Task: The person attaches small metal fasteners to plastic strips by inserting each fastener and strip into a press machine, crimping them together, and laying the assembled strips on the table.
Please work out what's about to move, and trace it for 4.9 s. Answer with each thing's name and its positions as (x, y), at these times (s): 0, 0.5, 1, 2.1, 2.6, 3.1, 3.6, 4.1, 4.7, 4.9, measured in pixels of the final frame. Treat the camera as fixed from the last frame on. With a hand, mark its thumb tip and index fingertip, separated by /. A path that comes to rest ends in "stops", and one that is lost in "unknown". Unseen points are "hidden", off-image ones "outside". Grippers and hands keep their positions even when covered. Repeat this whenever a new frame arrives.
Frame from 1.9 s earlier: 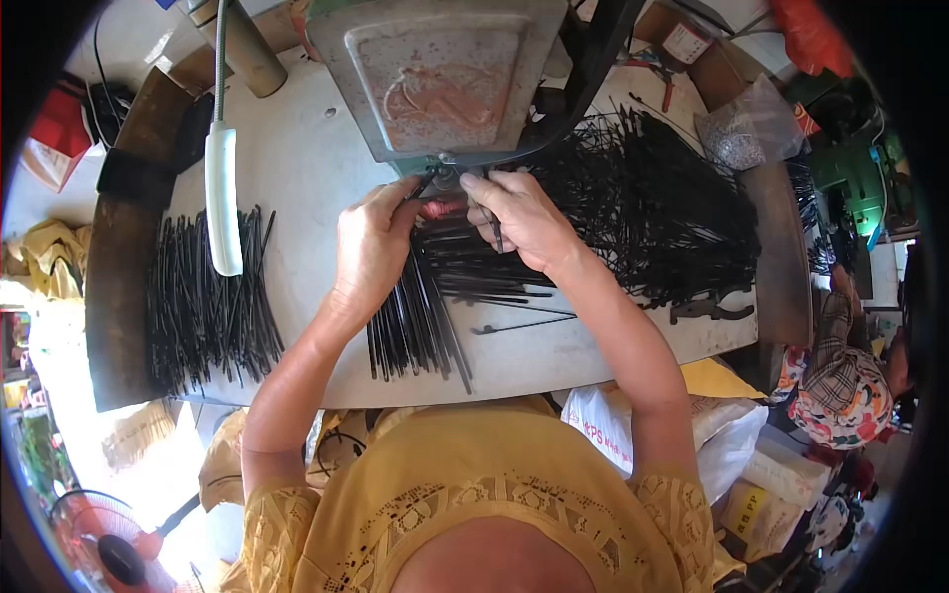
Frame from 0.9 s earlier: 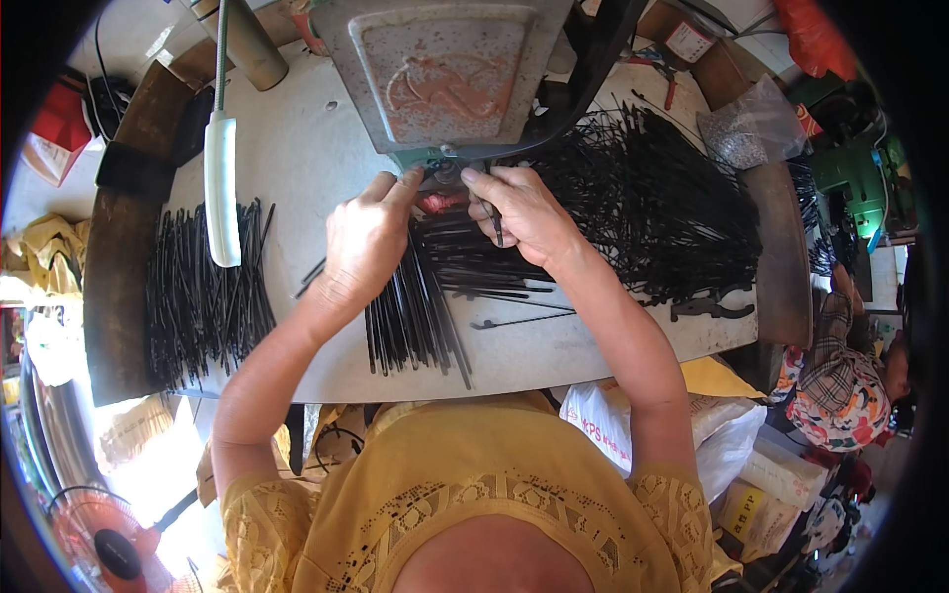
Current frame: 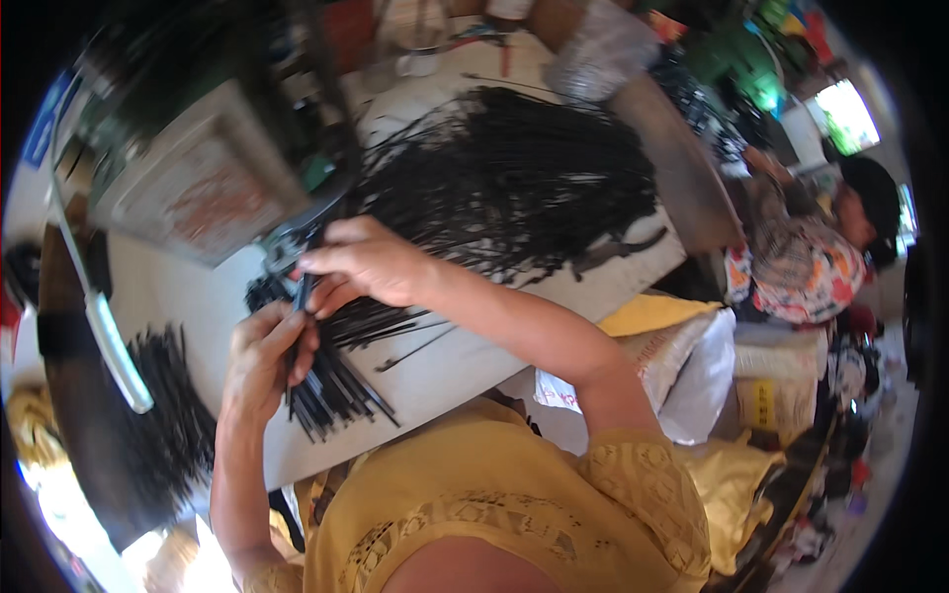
black hinged strip assembly: (301, 299) (304, 295) (296, 241) (290, 245) (330, 289) (290, 333) stops
left hand: (299, 312)/(306, 327) (308, 323)/(302, 311) (269, 248)/(290, 258) (257, 253)/(271, 254) (279, 265)/(285, 260) (293, 278)/(297, 284) (296, 289)/(292, 265) (295, 289)/(291, 258) stops
right hand: (307, 255)/(301, 267) (320, 253)/(310, 258) (348, 190)/(337, 198) (359, 198)/(359, 204) (552, 208)/(548, 198) (437, 207)/(413, 192) (318, 248)/(320, 244) (309, 237)/(311, 246) stops

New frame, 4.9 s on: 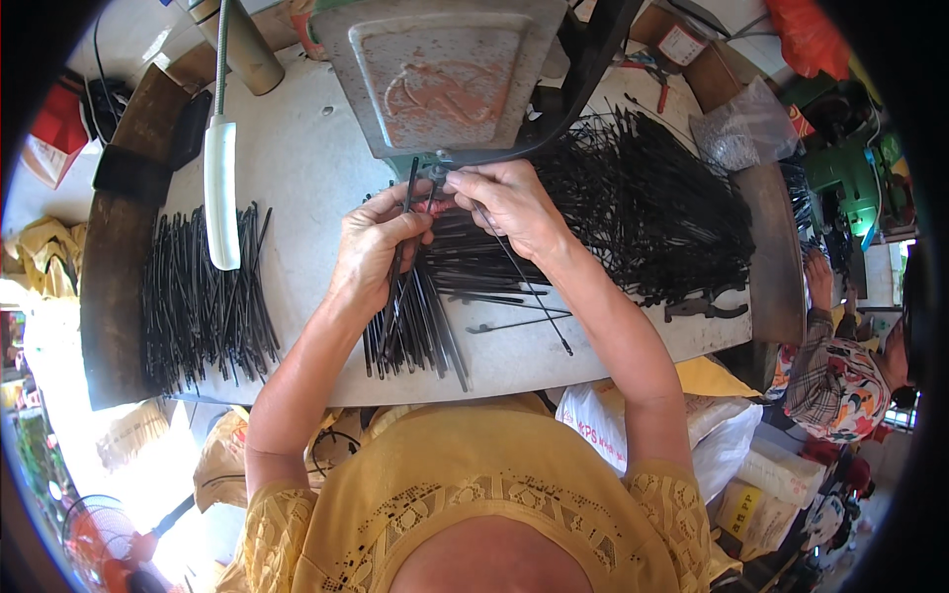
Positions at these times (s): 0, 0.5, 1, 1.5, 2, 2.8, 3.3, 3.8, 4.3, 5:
black hinged strip assembly: (399, 258) (400, 257) (413, 255) (411, 255) (412, 256) (245, 292) hidden hidden hidden hidden
thin black wire rod: (516, 267) (483, 279) (462, 273) (446, 264) (439, 263) (264, 309) hidden hidden hidden hidden
left hand: (426, 218)/(428, 189) (425, 207)/(423, 219) (434, 202)/(433, 211) (432, 197)/(425, 210) (433, 197)/(417, 200) (235, 262)/(224, 241) (389, 137)/(397, 123) (405, 135)/(410, 130) (406, 129)/(403, 123) (350, 146)/(354, 139)
right hand: (453, 176)/(447, 189) (450, 180)/(448, 199) (442, 174)/(443, 200) (442, 173)/(442, 197) (443, 180)/(444, 205) (553, 179)/(547, 191) (553, 200)/(546, 210) stops

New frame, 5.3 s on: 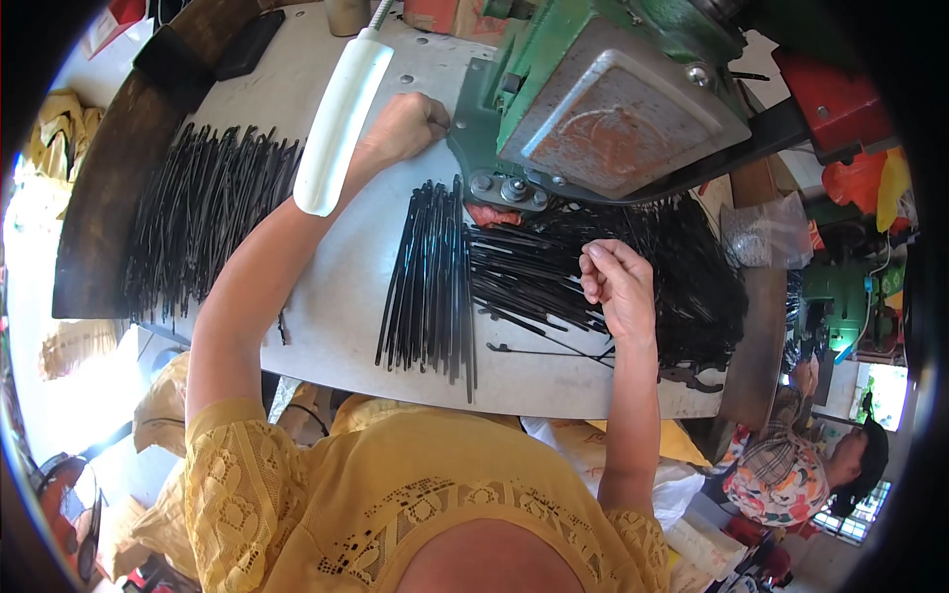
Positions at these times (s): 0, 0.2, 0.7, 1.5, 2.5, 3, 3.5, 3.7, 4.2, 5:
left hand: (437, 132)/(442, 124) (438, 134)/(443, 126) (442, 102)/(440, 98) (470, 117)/(462, 108) unknown

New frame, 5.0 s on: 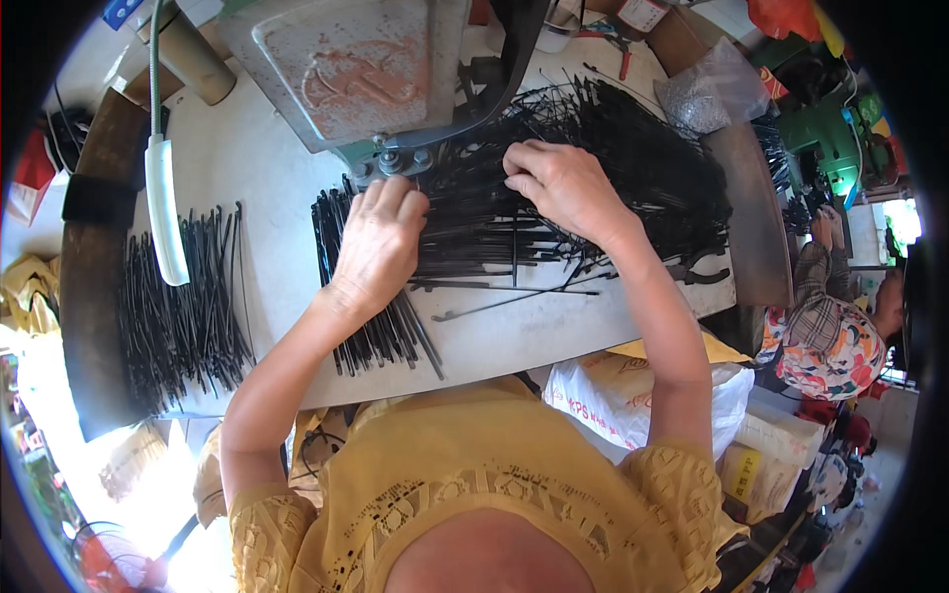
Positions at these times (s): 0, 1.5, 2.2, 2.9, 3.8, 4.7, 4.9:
long black strip: hidden (337, 207) (342, 198) (324, 208) (350, 203) (308, 271) (307, 275)
short black strip: hidden hidden (429, 167) (420, 174) (419, 168) (429, 204) (443, 191)
left hand: (413, 222)/(419, 211) (343, 202)/(346, 186) (350, 193)/(358, 177) (336, 209)/(349, 187) (368, 190)/(370, 172) (325, 225)/(320, 229) (306, 241)/(297, 246)
right hand: (515, 180)/(524, 172) (448, 171)/(448, 161) (407, 171)/(408, 179) (424, 170)/(424, 175) (408, 169)/(403, 172) (412, 164)/(406, 179) (437, 155)/(429, 169)

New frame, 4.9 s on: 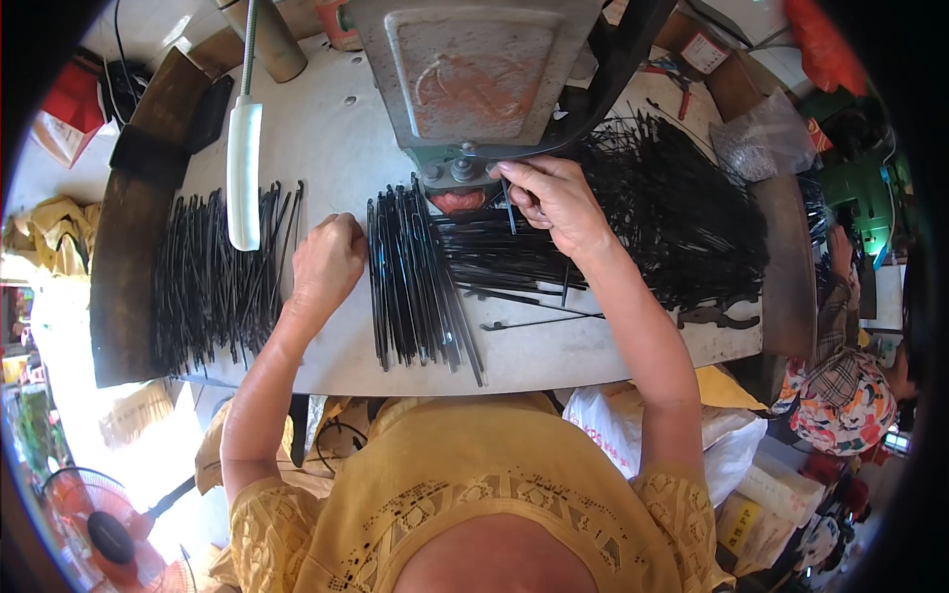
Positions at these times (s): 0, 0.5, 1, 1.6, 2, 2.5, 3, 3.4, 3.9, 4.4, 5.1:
long black strip: (360, 264) (351, 276) (403, 207) (408, 200) (406, 202) (393, 214) (392, 217) (394, 215) (387, 217) (394, 217) (396, 215)
short black strip: (509, 205) (542, 170) (523, 169) stops
left hand: (364, 231)/(353, 235) (354, 225)/(348, 227) (429, 198)/(430, 179) (429, 189)/(430, 170) (429, 191)/(432, 171) (431, 189)/(432, 170) (429, 189)/(432, 170) (430, 188)/(432, 172) (427, 190)/(433, 171) (423, 197)/(432, 174) (421, 202)/(432, 171)
right hand: (508, 169)/(497, 181) (550, 153)/(537, 164) (524, 164)/(519, 164) (509, 156)/(508, 152) (507, 157)/(507, 152) unknown

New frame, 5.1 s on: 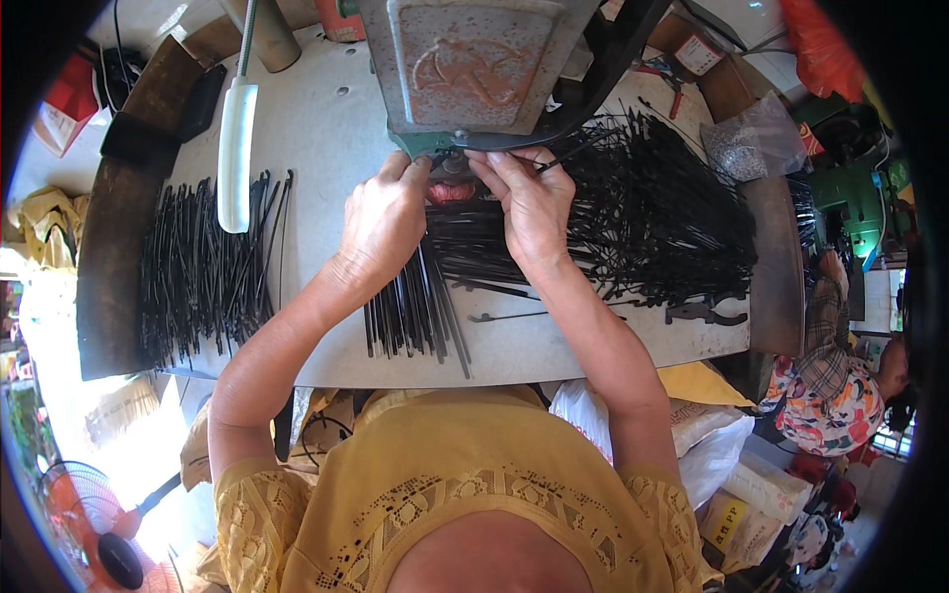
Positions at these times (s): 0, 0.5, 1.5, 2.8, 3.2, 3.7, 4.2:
long black strip: (385, 205) (385, 203) (440, 249) (436, 154) (436, 155) (439, 159) (404, 229)
short black strip: (514, 160) (514, 159) (478, 203) hidden hidden hidden hidden
left hand: (411, 192)/(422, 162) (411, 193)/(422, 161) (463, 235)/(462, 247) (423, 140)/(432, 154) (423, 145)/(433, 158) (406, 146)/(414, 157) (412, 173)/(413, 168)

